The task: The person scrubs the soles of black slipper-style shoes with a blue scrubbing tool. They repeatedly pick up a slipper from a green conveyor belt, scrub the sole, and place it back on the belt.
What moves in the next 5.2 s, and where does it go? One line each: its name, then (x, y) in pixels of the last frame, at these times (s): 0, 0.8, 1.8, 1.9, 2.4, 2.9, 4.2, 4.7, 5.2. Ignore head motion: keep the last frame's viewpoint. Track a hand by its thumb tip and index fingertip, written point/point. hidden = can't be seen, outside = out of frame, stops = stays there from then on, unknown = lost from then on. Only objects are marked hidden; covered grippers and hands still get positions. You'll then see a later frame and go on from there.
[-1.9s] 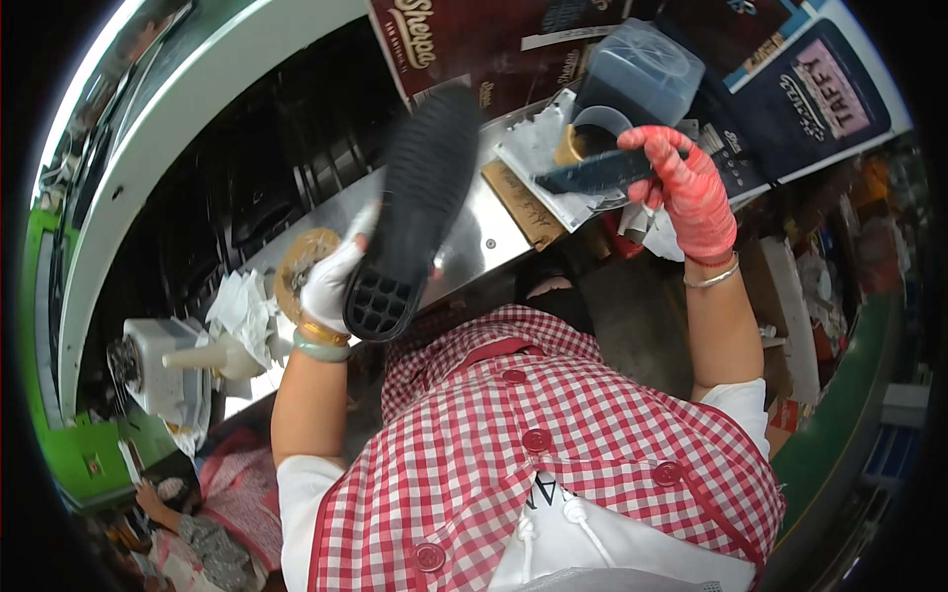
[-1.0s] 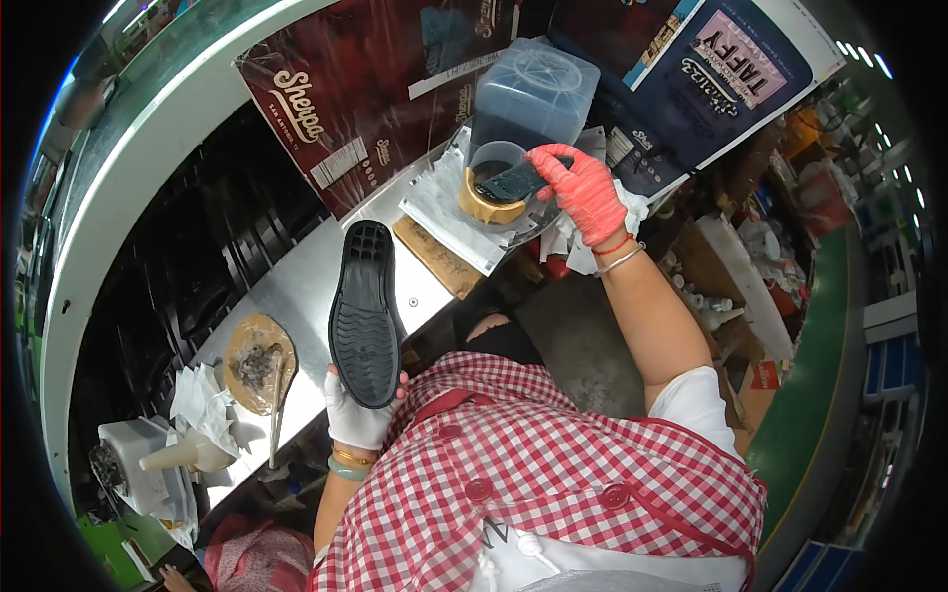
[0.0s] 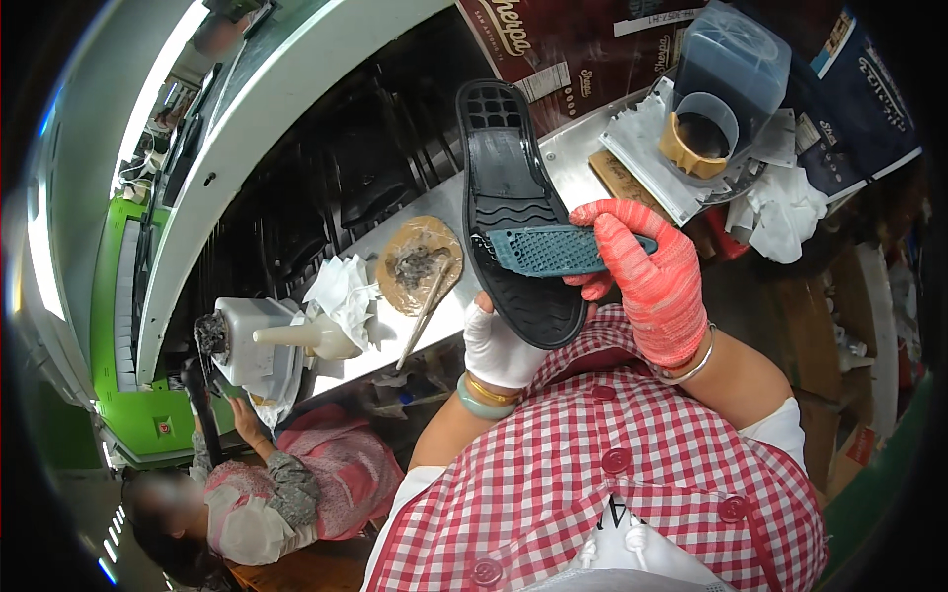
blue scrubbing brush: (560, 249) (594, 175) (575, 245) (574, 255) (562, 303) (522, 315) (500, 265) (547, 258) (473, 268)
black slipper sole: (514, 215) (528, 218) (532, 217) (532, 219) (544, 225) (555, 248) (515, 276) (516, 278) (523, 287)
left hand: (480, 297)/(532, 239) (513, 336)/(566, 254) (489, 299)/(546, 248) (486, 294)/(543, 247) (470, 278)/(531, 246) (460, 269)/(524, 256) (443, 232)/(483, 258) (445, 236)/(462, 255) (460, 239)/(489, 272)
right hand: (603, 220)/(579, 217) (642, 157)/(618, 147) (611, 213)/(589, 216) (610, 221)/(587, 223) (590, 275)/(575, 273) (544, 289)/(532, 288) (497, 230)/(503, 244) (548, 221)/(552, 234) (528, 290)/(505, 265)

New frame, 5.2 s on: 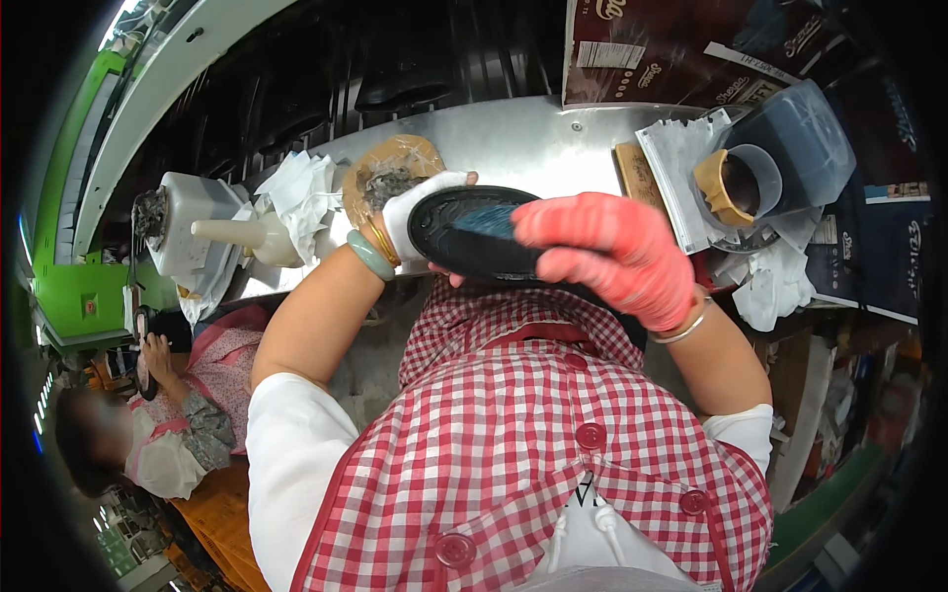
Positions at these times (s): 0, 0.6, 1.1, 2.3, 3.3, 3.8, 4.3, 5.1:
blue scrubbing brush: (501, 223) (580, 234) (740, 159) (730, 186) (692, 180) (764, 196) stops
black slipper sole: (504, 241) (495, 227) (341, 185) outside hidden hidden hidden hidden
black slipper sole: hidden hidden hidden hidden outside (385, 67) (554, 212) (568, 192)
left hand: (466, 175)/(486, 220) (424, 205)/(497, 221) (440, 153)/(456, 91) unknown
right hand: (553, 268)/(539, 234) (664, 307)/(652, 257) (798, 224)/(775, 186) (766, 220)/(749, 203) (743, 207)/(729, 193) (785, 196)/(778, 191) (786, 188)/(780, 183) (787, 189)/(780, 183)

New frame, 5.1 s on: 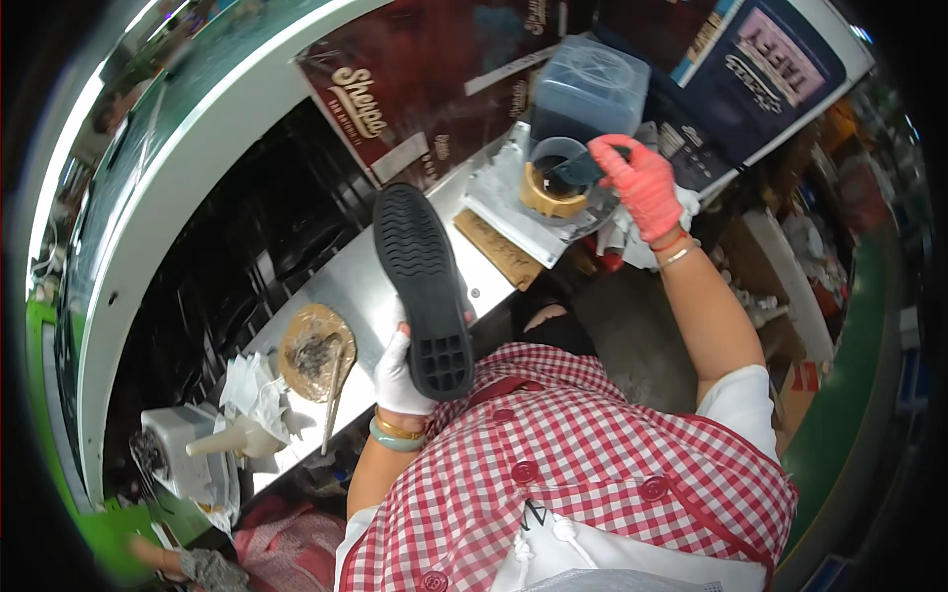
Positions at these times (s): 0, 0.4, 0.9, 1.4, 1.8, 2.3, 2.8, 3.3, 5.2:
blue scrubbing brush: (582, 169) (587, 166) (579, 185) (462, 278) (462, 299) (463, 334) (467, 361) (444, 377) (578, 171)
black slipper sole: (424, 290) (435, 290) (434, 294) (428, 296) (424, 287) (423, 278) (442, 293) (459, 338) (411, 325)
left hand: (400, 322)/(422, 288) (409, 320)/(420, 286) (395, 317)/(422, 286) (370, 326)/(432, 290) (360, 320)/(419, 280) (353, 309)/(412, 263) (373, 304)/(435, 271) (388, 300)/(473, 301) (363, 360)/(413, 340)
right hand: (598, 147)/(595, 146) (607, 147)/(600, 147) (611, 159)/(598, 164) (484, 246)/(471, 248) (482, 266)/(470, 272) (481, 305)/(469, 304) (481, 334)/(467, 329) (440, 347)/(437, 347) (596, 149)/(587, 152)

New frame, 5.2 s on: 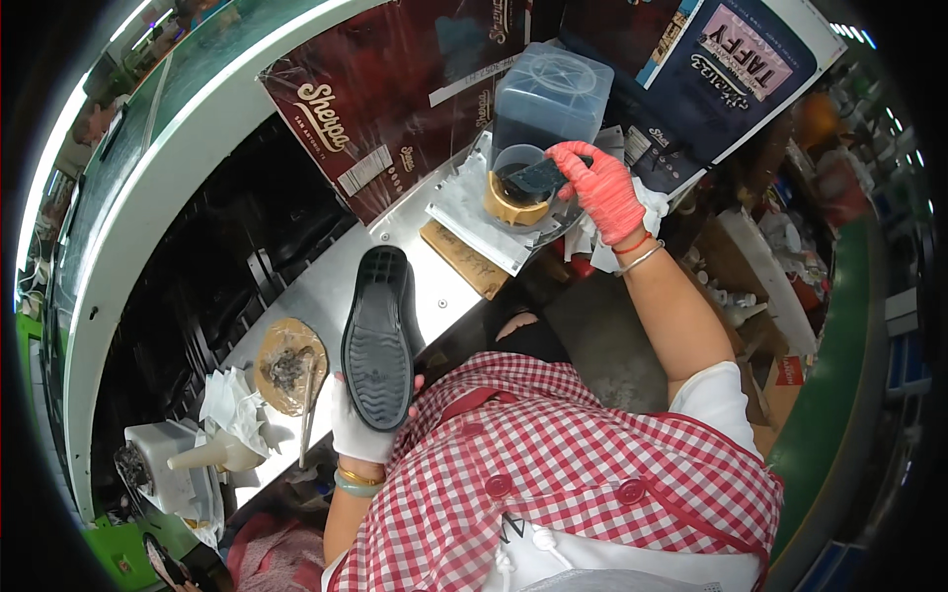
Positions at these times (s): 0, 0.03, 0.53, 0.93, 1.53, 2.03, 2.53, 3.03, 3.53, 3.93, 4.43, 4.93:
blue scrubbing brush: (539, 176) (541, 175) (461, 265) (390, 314) (394, 259) (396, 274) (409, 357) (417, 309) (417, 375) (396, 406) (341, 390) (355, 358)
black slipper sole: (379, 336) (379, 330) (371, 293) (366, 298) (373, 303) (378, 308) (378, 301) (386, 305) (392, 305) (409, 316) (380, 358) (374, 350)
left hand: (334, 372)/(382, 351) (334, 367)/(382, 346) (328, 346)/(376, 305) (325, 365)/(379, 307) (347, 400)/(390, 320) (345, 396)/(396, 326) (329, 374)/(388, 320) (332, 373)/(400, 317) (323, 367)/(390, 323) (327, 356)/(384, 326) (347, 351)/(374, 341) (314, 342)/(332, 330)
right hand: (557, 153)/(549, 156) (557, 153)/(549, 156) (505, 222)/(481, 233) (420, 278)/(401, 282) (429, 228)/(410, 226) (425, 233)/(408, 241) (432, 321)/(416, 328) (449, 274)/(429, 278) (438, 338)/(423, 346) (409, 381)/(398, 377) (328, 362)/(336, 362) (344, 329)/(353, 336)

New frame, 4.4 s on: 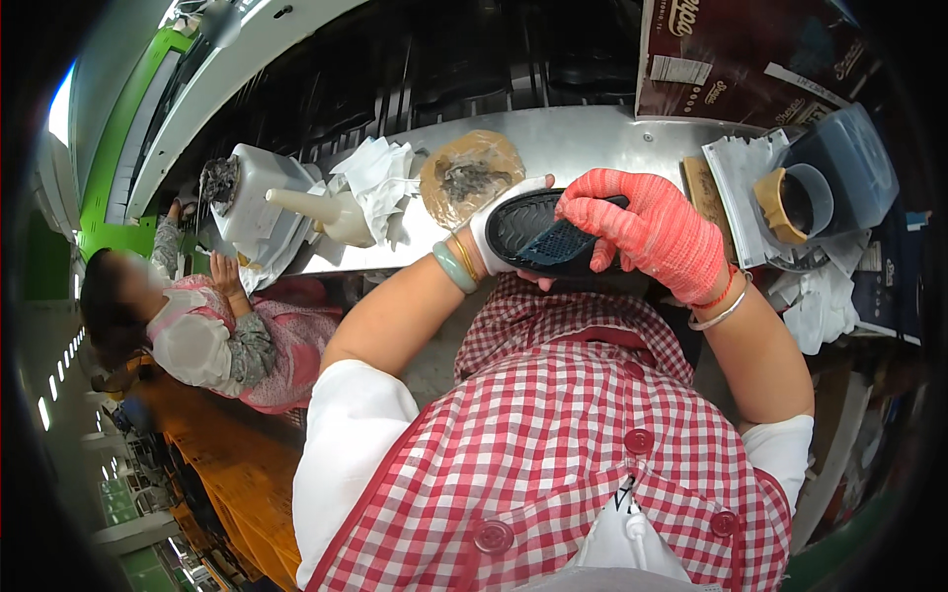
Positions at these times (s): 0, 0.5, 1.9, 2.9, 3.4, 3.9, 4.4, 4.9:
blue scrubbing brush: (557, 241) (585, 222) (632, 259) (713, 210) (669, 170) (665, 172) (667, 174) (655, 167)
black slipper sole: (570, 235) (562, 226) (577, 240) outside stops
black slipper sole: hidden hidden hidden (145, 57) (192, 43) (211, 33) (207, 40) (194, 31)
left hand: (564, 207)/(591, 219) (525, 174)/(547, 176) (532, 176)/(571, 220) outside (228, 43)/(195, 57) (224, 44)/(206, 56) (226, 26)/(204, 41) (217, 14)/(215, 25)
right hand: (575, 206)/(567, 211) (601, 188)/(593, 199) (668, 321)/(668, 281) (715, 270)/(730, 248) (661, 215)/(663, 188) (663, 217)/(658, 192) (661, 216)/(659, 192) (653, 206)/(652, 180)

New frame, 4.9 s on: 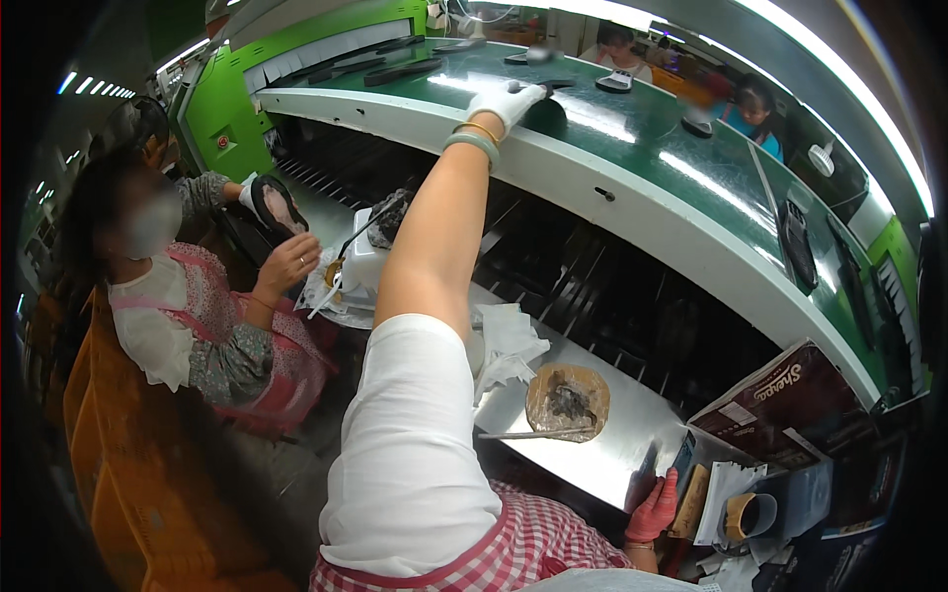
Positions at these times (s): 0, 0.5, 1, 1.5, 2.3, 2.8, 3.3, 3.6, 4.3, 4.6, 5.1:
blue scrubbing brush: (681, 463) (718, 491) (767, 531) (775, 527) (756, 528) (708, 517) (685, 520) (670, 528) (661, 537) (659, 530) (648, 527)
black slipper sole: (533, 90) (701, 435) (655, 490) (680, 488) (694, 497) (689, 495) (692, 491) (697, 488) (696, 511) (676, 528) (660, 538)
left hand: (541, 91)/(520, 88) (616, 473)/(635, 414) (607, 477)/(611, 489) (636, 460)/(646, 482) (649, 477)/(658, 477) (638, 459)/(658, 487) (642, 455)/(659, 476) (639, 444)/(671, 470) (653, 455)/(676, 491) (660, 459)/(667, 514) (670, 460)/(667, 510)
right hand: (662, 486)/(674, 471) (697, 527)/(716, 511) (778, 534)/(777, 528) (789, 526)/(785, 522) (776, 530)/(771, 525) (738, 521)/(726, 513) (710, 521)/(698, 515) (693, 529)/(683, 521) (685, 535)/(678, 525) (685, 517)/(669, 514) (663, 511)/(652, 509)

